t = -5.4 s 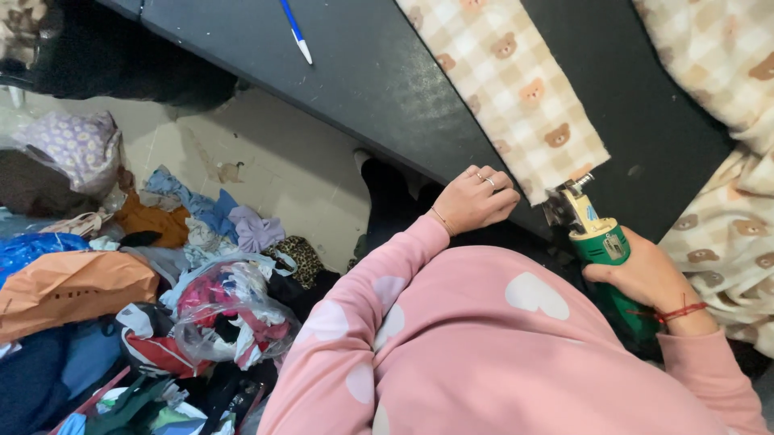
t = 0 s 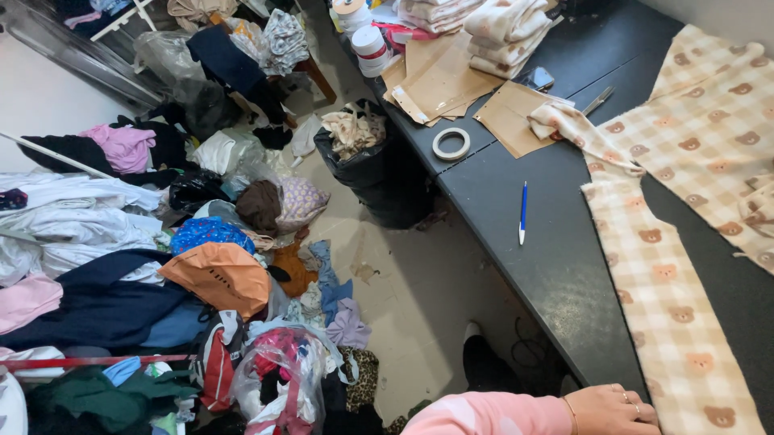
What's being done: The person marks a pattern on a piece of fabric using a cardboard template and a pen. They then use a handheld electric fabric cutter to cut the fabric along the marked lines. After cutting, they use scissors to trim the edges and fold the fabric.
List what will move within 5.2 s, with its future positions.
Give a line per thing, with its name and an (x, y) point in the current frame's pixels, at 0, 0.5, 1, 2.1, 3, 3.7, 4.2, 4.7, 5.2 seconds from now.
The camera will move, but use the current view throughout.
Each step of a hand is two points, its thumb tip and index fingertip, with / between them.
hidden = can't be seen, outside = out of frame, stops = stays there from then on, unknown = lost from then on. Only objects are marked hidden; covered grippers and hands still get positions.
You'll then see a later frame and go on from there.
green electric fabric cutter: hidden hidden outside outside outside (686, 427) (671, 398) (649, 367) (681, 379)
thin bear-print fabric scrap: hidden hidden hidden hidden hidden (633, 389) (625, 383) (632, 389) (506, 315)
left hand: (634, 428)/(648, 430) outside outside (628, 415)/(652, 409) (624, 414)/(646, 409) (617, 418)/(640, 412) (610, 423)/(637, 416) (614, 422)/(643, 417) (482, 322)/(487, 317)

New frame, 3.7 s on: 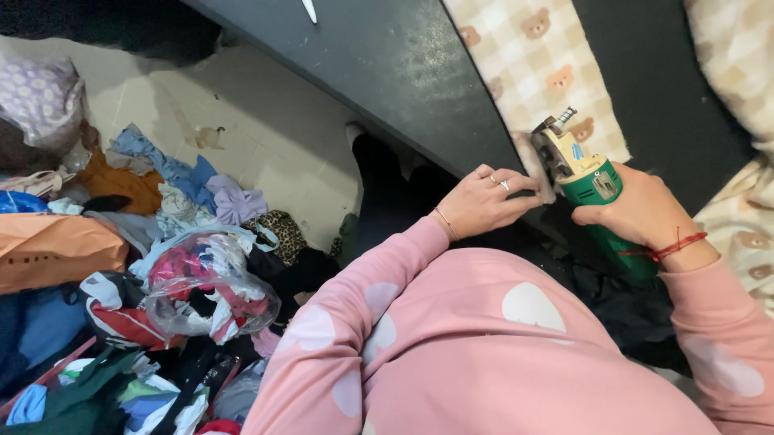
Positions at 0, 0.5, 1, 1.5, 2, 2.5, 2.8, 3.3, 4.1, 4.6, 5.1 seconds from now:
green electric fabric cutter: (591, 185) (578, 160) (554, 138) (589, 147) (505, 56) (447, 48) (436, 28) outside outside outside outside
thin bear-print fabric scrap: (535, 172) (526, 167) (534, 172) (363, 153) outside hidden hidden hidden hidden hidden hidden
left hand: (517, 210)/(540, 199) (511, 217)/(537, 204) (514, 215)/(544, 202) (335, 178)/(340, 169) outside outside outside outside outside stops
right hand: (577, 216)/(588, 177) (570, 193)/(576, 148) (549, 173)/(555, 128) (561, 173)/(566, 155) (483, 79)/(484, 78) (420, 58)/(435, 54) (403, 35)/(424, 38) outside outside outside outside

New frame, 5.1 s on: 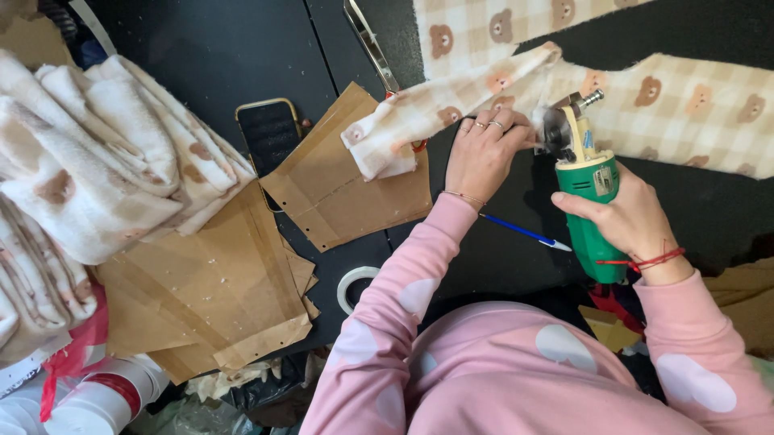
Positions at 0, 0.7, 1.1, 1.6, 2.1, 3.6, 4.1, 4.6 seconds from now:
green electric fabric cutter: (588, 187) (568, 217) (558, 201) (558, 180) (565, 160) hidden hidden hidden
long bear-print fabric piece: (708, 115) (708, 115) (708, 115) (708, 115) (708, 115) (708, 115) (715, 110) (723, 105)
crumpled bear-print fabric offcut: (432, 109) (431, 116) (427, 114) (424, 109) (423, 107) (363, 255) outside hidden
left hand: (524, 141)/(524, 136) (508, 129)/(513, 124) (498, 138)/(528, 114) (496, 139)/(522, 117) (498, 140)/(515, 126) (344, 307)/(334, 304) outside (457, 214)/(463, 210)
right hand: (559, 198)/(577, 173) (544, 217)/(555, 200) (542, 197)/(553, 193) (546, 173)/(548, 170) (557, 149)/(551, 148) unknown

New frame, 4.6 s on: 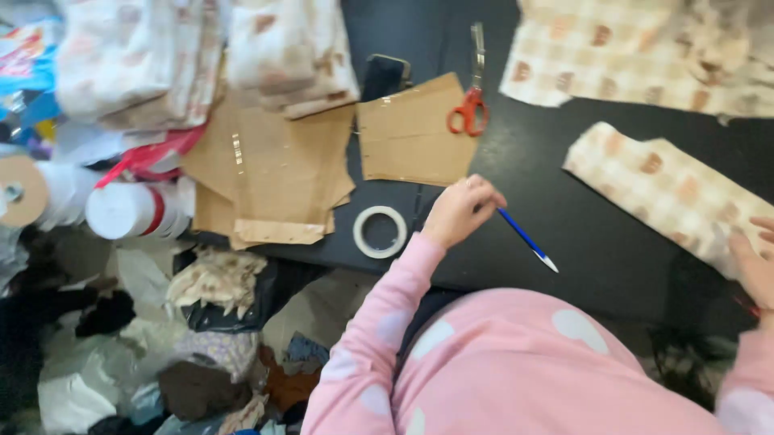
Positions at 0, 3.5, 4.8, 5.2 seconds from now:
long bear-print fabric piece: (695, 208) (674, 188) (663, 215) (627, 192)
red-handled scissors: (473, 91) (473, 91) (552, 140) (546, 267)
left hand: (490, 204)/(496, 203) (505, 155)/(489, 136) (496, 195)/(481, 185) (499, 190)/(486, 185)

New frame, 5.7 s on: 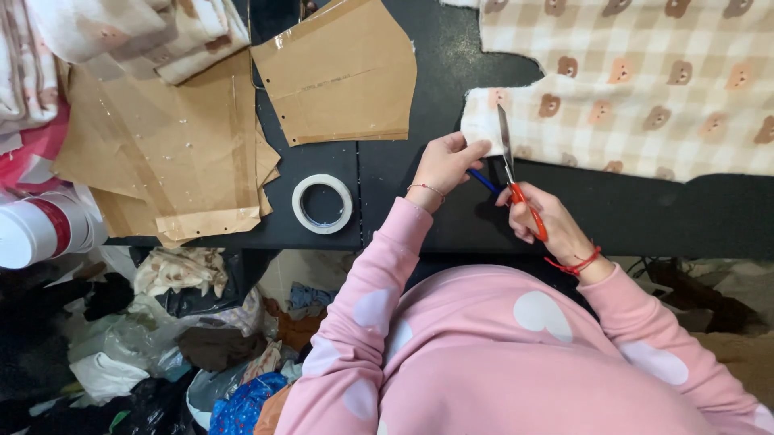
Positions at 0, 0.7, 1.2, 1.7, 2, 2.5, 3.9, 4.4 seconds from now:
long bear-print fabric piece: (647, 130) (639, 126) (608, 118) (584, 156) (571, 160) (525, 119) (628, 124) (603, 138)
red-handled scissors: (513, 184) (520, 169) (517, 160) (478, 145) (457, 150) (448, 60) (402, 60) (402, 60)
small white fabric corner scrap: (480, 127) (475, 133) (458, 151) (439, 158) (432, 166) (258, 227) hidden hidden
left hand: (486, 143)/(486, 145) (483, 146)/(485, 148) (463, 157)/(466, 157) (444, 162)/(448, 158) (437, 170)/(442, 167) (266, 228)/(268, 221) (439, 131)/(441, 142) (399, 143)/(393, 134)
right hand: (519, 204)/(501, 207) (521, 197)/(513, 193) (528, 191)/(526, 171) (498, 175)/(498, 156) (484, 179)/(476, 159) (459, 104)/(459, 73) (757, 159)/(762, 159) unknown

